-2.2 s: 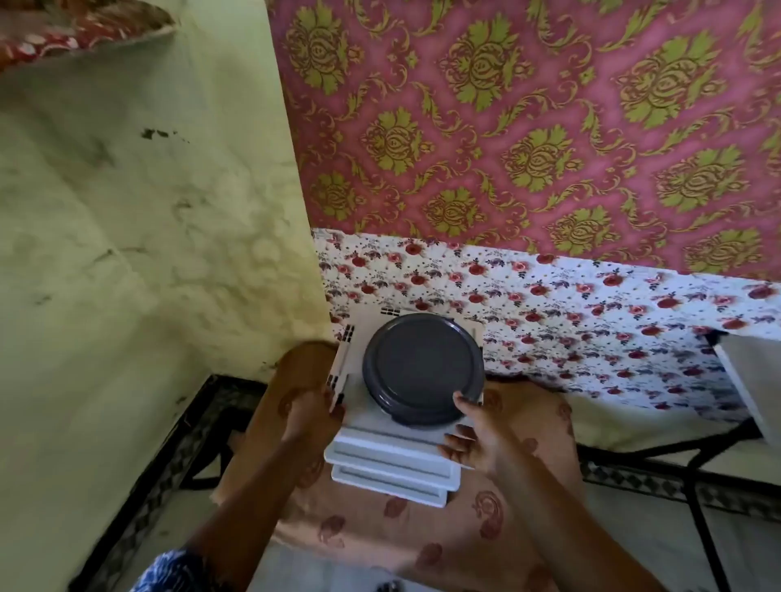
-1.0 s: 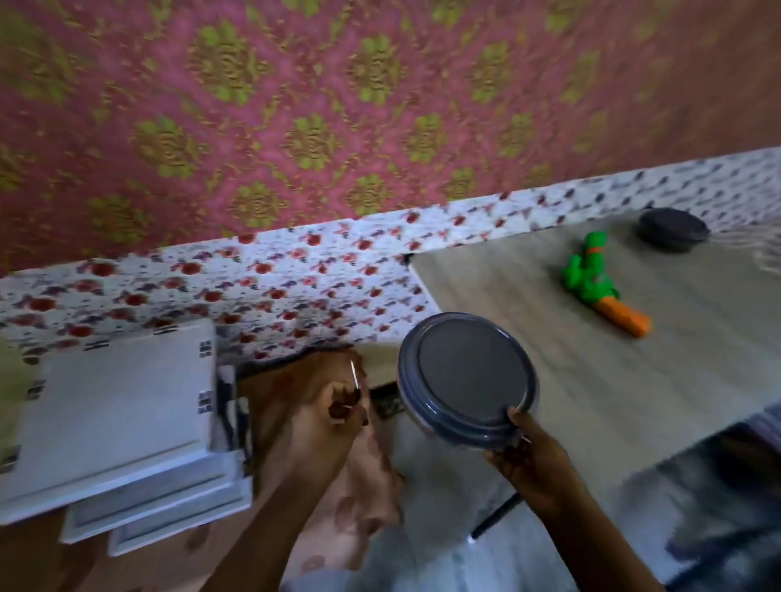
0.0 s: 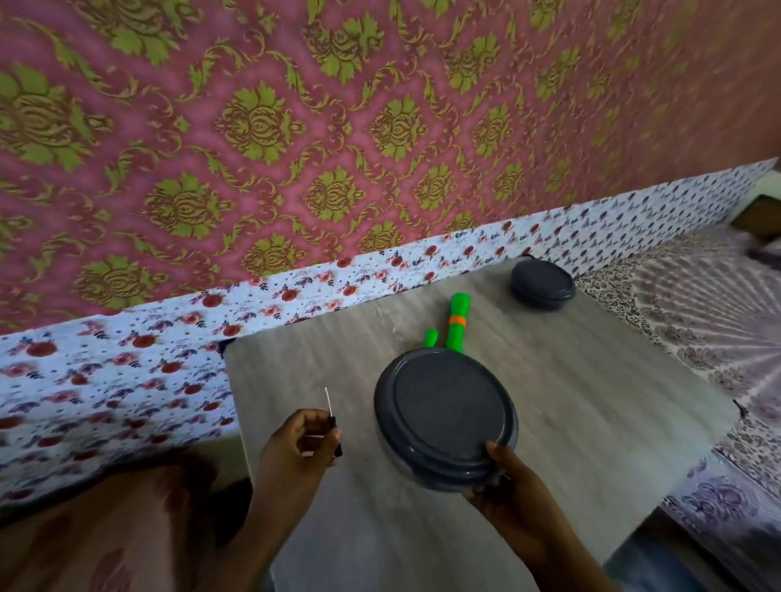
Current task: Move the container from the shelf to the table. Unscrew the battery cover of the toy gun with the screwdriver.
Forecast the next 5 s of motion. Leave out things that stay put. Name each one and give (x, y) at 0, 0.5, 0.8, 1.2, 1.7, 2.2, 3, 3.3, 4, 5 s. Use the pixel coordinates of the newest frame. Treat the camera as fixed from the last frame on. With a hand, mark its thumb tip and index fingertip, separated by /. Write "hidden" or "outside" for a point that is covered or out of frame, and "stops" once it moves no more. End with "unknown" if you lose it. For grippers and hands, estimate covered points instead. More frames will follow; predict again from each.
large round dark grey lidded container: (445, 416) (515, 341) (566, 345) (593, 347) (582, 346) stops
small black-handled screwdriver: (333, 424) (435, 361) (494, 351) (518, 348) (465, 384) (445, 391) (505, 397) (506, 396) (523, 368) (515, 404)
green and orange toy gun: (451, 332) (451, 332) (451, 332) (451, 332) (451, 332) (451, 332) (451, 332) (451, 332) (442, 361) (438, 341)
left hand: (337, 430)/(335, 424) (435, 368)/(440, 358) (494, 360)/(501, 349) (516, 356)/(527, 348) (464, 390)/(471, 381) (440, 388)/(447, 391) (502, 393)/(503, 400) (509, 394)/(509, 400) (490, 394)/(461, 403) (463, 394)/(456, 385)
right hand: (476, 448)/(468, 448) (561, 350)/(548, 352) (611, 353)/(607, 356) (635, 358)/(642, 363) (594, 373)/(591, 360) (501, 392)/(500, 392) (514, 384)/(500, 397) (513, 385)/(512, 404) (530, 359)/(529, 376) (517, 399)/(525, 402)

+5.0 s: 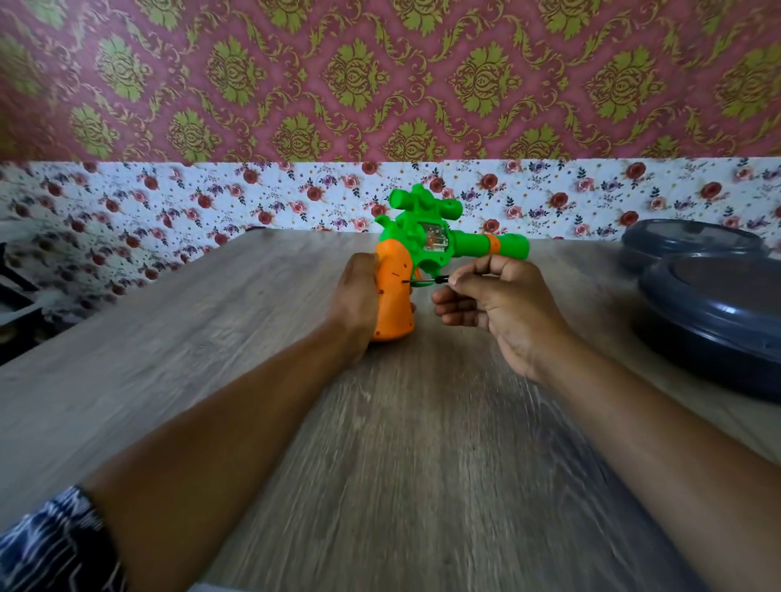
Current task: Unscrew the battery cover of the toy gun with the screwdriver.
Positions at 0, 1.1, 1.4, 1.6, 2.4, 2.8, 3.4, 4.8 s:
small black-handled screwdriver: (437, 280) (405, 291) (406, 290) (409, 290) (411, 291) stops
left hand: (372, 254)/(395, 272) (377, 257)/(394, 268) (381, 249)/(393, 267) (385, 255)/(396, 267) (386, 257)/(396, 264) (381, 255)/(394, 260) stops
right hand: (450, 280)/(453, 278) (400, 263)/(432, 303) (408, 281)/(421, 299) (408, 283)/(421, 287) (410, 282)/(424, 289) (416, 274)/(432, 293) (416, 285)/(426, 286) (416, 281)/(427, 286)

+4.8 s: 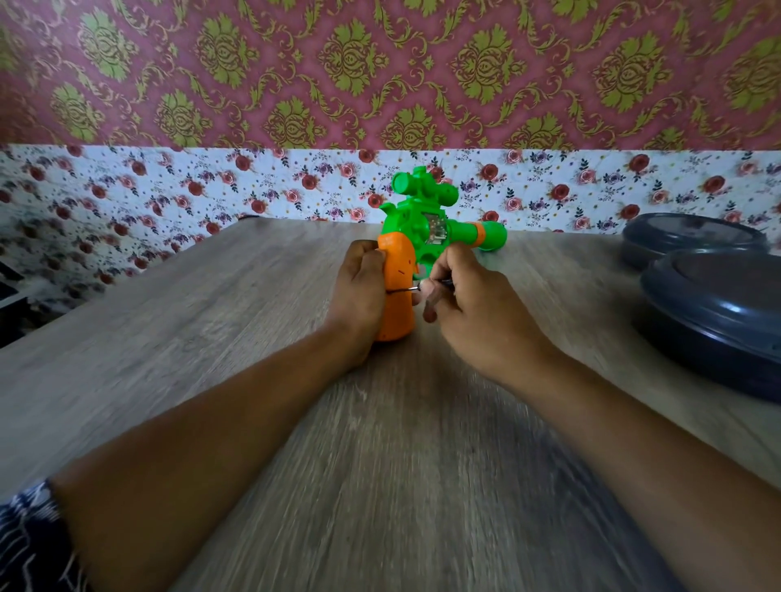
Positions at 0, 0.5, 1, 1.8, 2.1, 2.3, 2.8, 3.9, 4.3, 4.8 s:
right hand: (415, 276)/(426, 281) (407, 281)/(428, 292) (416, 263)/(428, 272) (419, 265)/(438, 298) (409, 279)/(428, 291) (409, 288)/(422, 292) (422, 266)/(449, 318) (406, 274)/(425, 307) (407, 285)/(419, 304) (424, 256)/(434, 291)

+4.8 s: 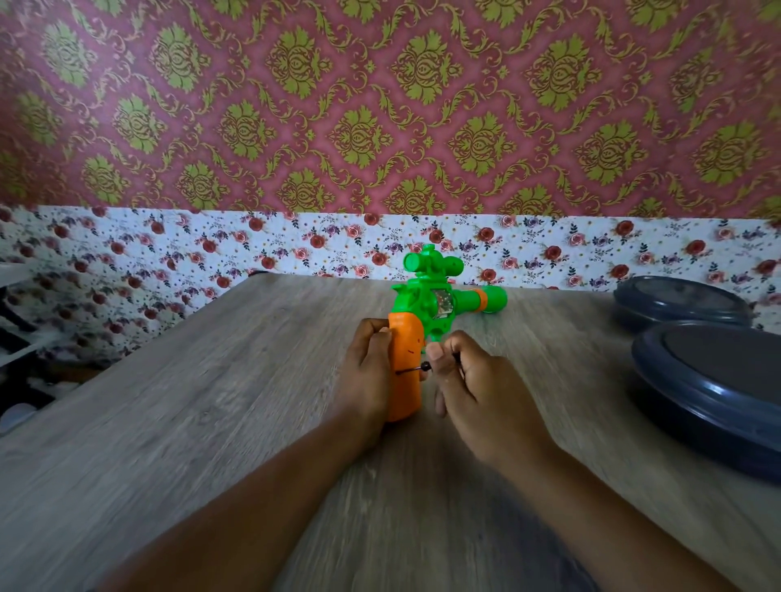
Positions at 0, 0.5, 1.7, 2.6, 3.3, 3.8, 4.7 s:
left hand: (387, 324)/(404, 329) (367, 317)/(388, 326) (398, 320)/(406, 327) (385, 328)/(400, 334) (394, 326)/(410, 333) stops
right hand: (431, 348)/(439, 372) (411, 357)/(429, 375) (426, 355)/(437, 377) (423, 345)/(437, 377) (433, 342)/(447, 374) (426, 371)/(436, 378) (424, 369)/(439, 383)

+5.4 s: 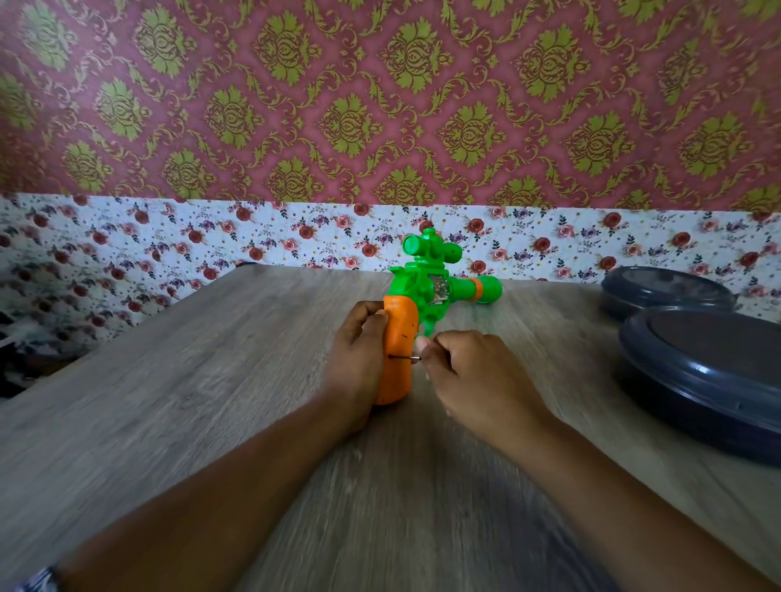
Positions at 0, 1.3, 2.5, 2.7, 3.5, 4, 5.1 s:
right hand: (414, 332)/(442, 372) (408, 349)/(421, 351) (414, 343)/(425, 352) (415, 354)/(414, 353) (412, 344)/(438, 369) (394, 346)/(408, 343) (403, 359)/(406, 356)

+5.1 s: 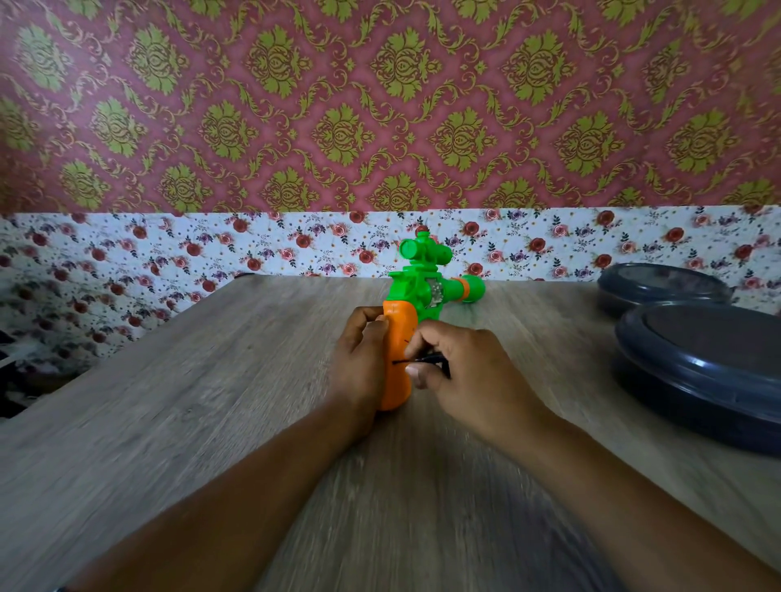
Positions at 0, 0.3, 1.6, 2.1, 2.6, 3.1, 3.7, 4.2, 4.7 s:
right hand: (401, 364)/(404, 360) (418, 336)/(443, 366) (409, 350)/(425, 358) (405, 340)/(420, 353) (414, 347)/(428, 351) (417, 334)/(448, 369) (418, 340)/(441, 376) (411, 345)/(411, 348) (415, 341)/(424, 346)

